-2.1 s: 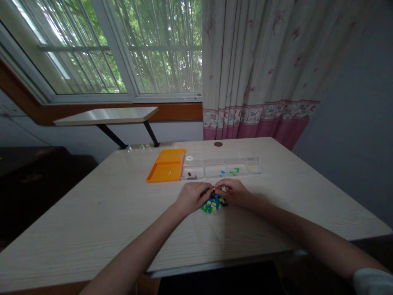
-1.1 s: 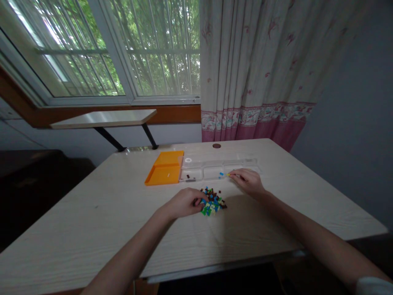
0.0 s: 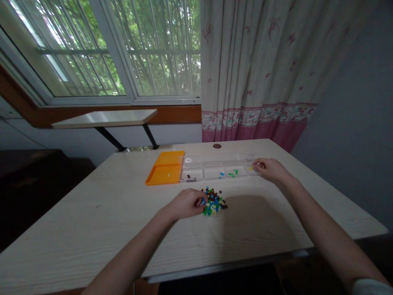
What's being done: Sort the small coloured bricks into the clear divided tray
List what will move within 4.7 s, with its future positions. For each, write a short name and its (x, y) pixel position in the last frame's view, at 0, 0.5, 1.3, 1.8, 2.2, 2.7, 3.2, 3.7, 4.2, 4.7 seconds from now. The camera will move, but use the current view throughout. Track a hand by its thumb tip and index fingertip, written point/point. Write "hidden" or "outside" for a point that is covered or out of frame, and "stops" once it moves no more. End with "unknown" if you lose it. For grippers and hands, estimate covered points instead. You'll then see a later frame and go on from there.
small cream brick: hidden (210, 197) (215, 197) (203, 183) (201, 182) (197, 179) (197, 178) (197, 178) (174, 168) (172, 173)
left hand: (203, 207)/(207, 206) (208, 200)/(210, 198) (213, 200)/(214, 198) (202, 187)/(202, 184) (198, 185)/(198, 181) (195, 183)/(195, 179) (195, 183)/(195, 179) (195, 183)/(195, 179) (174, 171)/(171, 169) (178, 173)/(176, 174)
right hand: (256, 166)/(254, 166) (218, 195)/(215, 190) (218, 196)/(218, 199) (213, 217)/(210, 209) (216, 204)/(212, 198) (222, 206)/(221, 204) (223, 203)/(221, 205) (224, 204)/(221, 205) (225, 206)/(221, 205) (223, 208)/(221, 206)

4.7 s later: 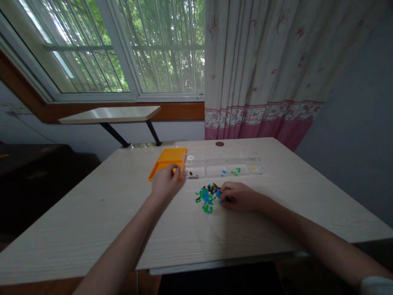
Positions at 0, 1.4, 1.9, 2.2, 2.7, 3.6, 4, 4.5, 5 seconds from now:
small blue brick: hidden (216, 194) (230, 178) (231, 176) (227, 172) (221, 168) stops
small green brick: hidden hidden hidden hidden hidden hidden (216, 193) (229, 174) (230, 174)
left hand: (180, 169)/(179, 170) (214, 198)/(214, 193) (206, 213)/(201, 206) (208, 210)/(206, 206) (205, 208)/(205, 206) (207, 199)/(208, 202) (215, 194)/(213, 198) (203, 191)/(203, 193) (190, 192)/(191, 192)
right hand: (225, 205)/(222, 204) (219, 197)/(218, 193) (232, 180)/(232, 178) (233, 179)/(232, 177) (230, 174)/(230, 172) (220, 192)/(218, 192) (217, 196)/(216, 195) (232, 176)/(231, 175) (233, 176)/(233, 175)

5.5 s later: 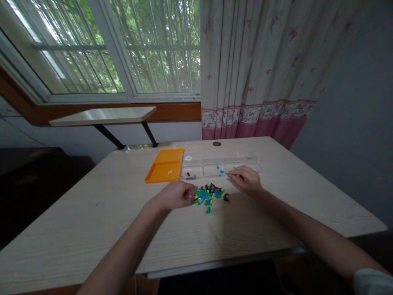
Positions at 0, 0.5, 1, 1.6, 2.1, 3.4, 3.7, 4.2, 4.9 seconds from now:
small green brick: (227, 173) (226, 173) (235, 165) hidden hidden hidden hidden hidden hidden
small brown brick: hidden hidden hidden hidden (212, 192) (194, 173) (186, 169) (186, 173) hidden
left hand: (191, 199)/(191, 199) (192, 198)/(192, 199) (192, 198)/(193, 198) (204, 194)/(205, 194) (209, 197)/(209, 194) (190, 177)/(190, 176) (184, 172)/(183, 172) (184, 172)/(182, 170) (213, 196)/(212, 192)
right hand: (230, 176)/(229, 175) (230, 175)/(229, 174) (237, 166)/(235, 164) (216, 197)/(213, 193) (215, 195)/(215, 195) (231, 197)/(226, 195) (231, 195)/(226, 195) (228, 192)/(225, 193) (215, 190)/(216, 194)

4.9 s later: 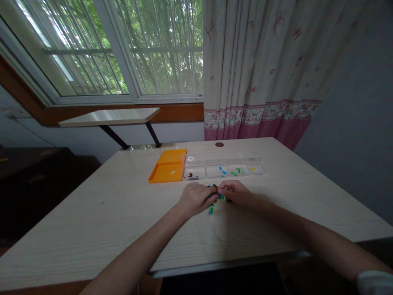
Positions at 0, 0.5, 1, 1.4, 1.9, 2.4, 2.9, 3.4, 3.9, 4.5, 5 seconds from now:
small dark red brick: (218, 192) (217, 191) (207, 180) (204, 178) (199, 176) (191, 174) (190, 175) hidden hidden hidden hidden
small white brick: hidden hidden hidden hidden hidden hidden hidden (216, 194) (203, 183) (197, 176) (175, 166)
left hand: (216, 197)/(215, 192) (214, 194)/(215, 191) (205, 184)/(206, 181) (201, 181)/(201, 178) (196, 177)/(196, 176) (190, 174)/(190, 173) (208, 194)/(210, 192) (212, 197)/(213, 196) (202, 185)/(202, 184) (196, 179)/(195, 177) (175, 168)/(173, 167)
right hand: (218, 191)/(219, 195) (218, 192)/(218, 196) (219, 199)/(215, 196) (220, 200)/(217, 200) (223, 199)/(218, 197) (222, 202)/(221, 200) (221, 197)/(220, 197) (219, 194)/(218, 195) (229, 189)/(227, 192) (239, 197)/(234, 198) (239, 196)/(234, 198)

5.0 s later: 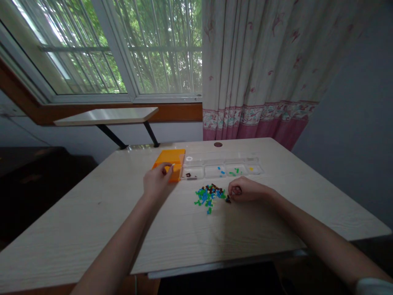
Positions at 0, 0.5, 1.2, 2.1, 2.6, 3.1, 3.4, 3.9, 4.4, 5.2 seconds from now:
small white brick: (173, 166) (174, 172) (171, 175) (171, 175) (171, 175) hidden hidden hidden hidden hidden
small white brick: hidden hidden (215, 191) (202, 180) (198, 177) (195, 175) (178, 168) (175, 171) (171, 174) hidden
small brown brick: hidden hidden hidden hidden hidden hidden hidden hidden (217, 188) (204, 180)
left hand: (173, 168)/(171, 167) (179, 172)/(178, 171) (213, 194)/(213, 191) (200, 183)/(200, 180) (197, 181)/(197, 178) (194, 178)/(194, 176) (179, 171)/(177, 170) (186, 176)/(187, 174) (213, 193)/(214, 189) (202, 184)/(203, 182)
right hand: (237, 196)/(232, 198) (233, 194)/(231, 196) (218, 192)/(217, 191) (231, 192)/(229, 192) (229, 197)/(228, 195) (229, 198)/(228, 196) (230, 196)/(227, 196) (231, 194)/(228, 195) (220, 187)/(219, 190) (225, 188)/(221, 189)

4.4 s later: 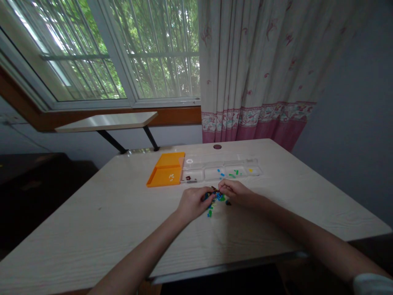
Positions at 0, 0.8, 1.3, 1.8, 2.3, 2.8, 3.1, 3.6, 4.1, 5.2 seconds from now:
small brown brick: (217, 191) (204, 183) (199, 178) (191, 174) (198, 171) stops
small green brick: hidden hidden hidden hidden hidden (216, 191) (216, 191) (228, 176) (228, 176) (235, 169)
left hand: (213, 196)/(214, 192) (202, 187)/(203, 185) (196, 183)/(196, 181) (188, 176)/(188, 174) (211, 196)/(211, 192) (211, 196)/(212, 194) (211, 195)/(212, 193) (192, 192)/(195, 192) (195, 196)/(204, 191) (198, 193)/(208, 189)
right hand: (220, 190)/(220, 192) (225, 191)/(222, 192) (228, 194)/(225, 193) (227, 193)/(225, 193) (222, 189)/(221, 192) (219, 195)/(217, 192) (219, 194)/(218, 192) (232, 177)/(231, 176) (232, 179)/(230, 177) (238, 171)/(237, 170)

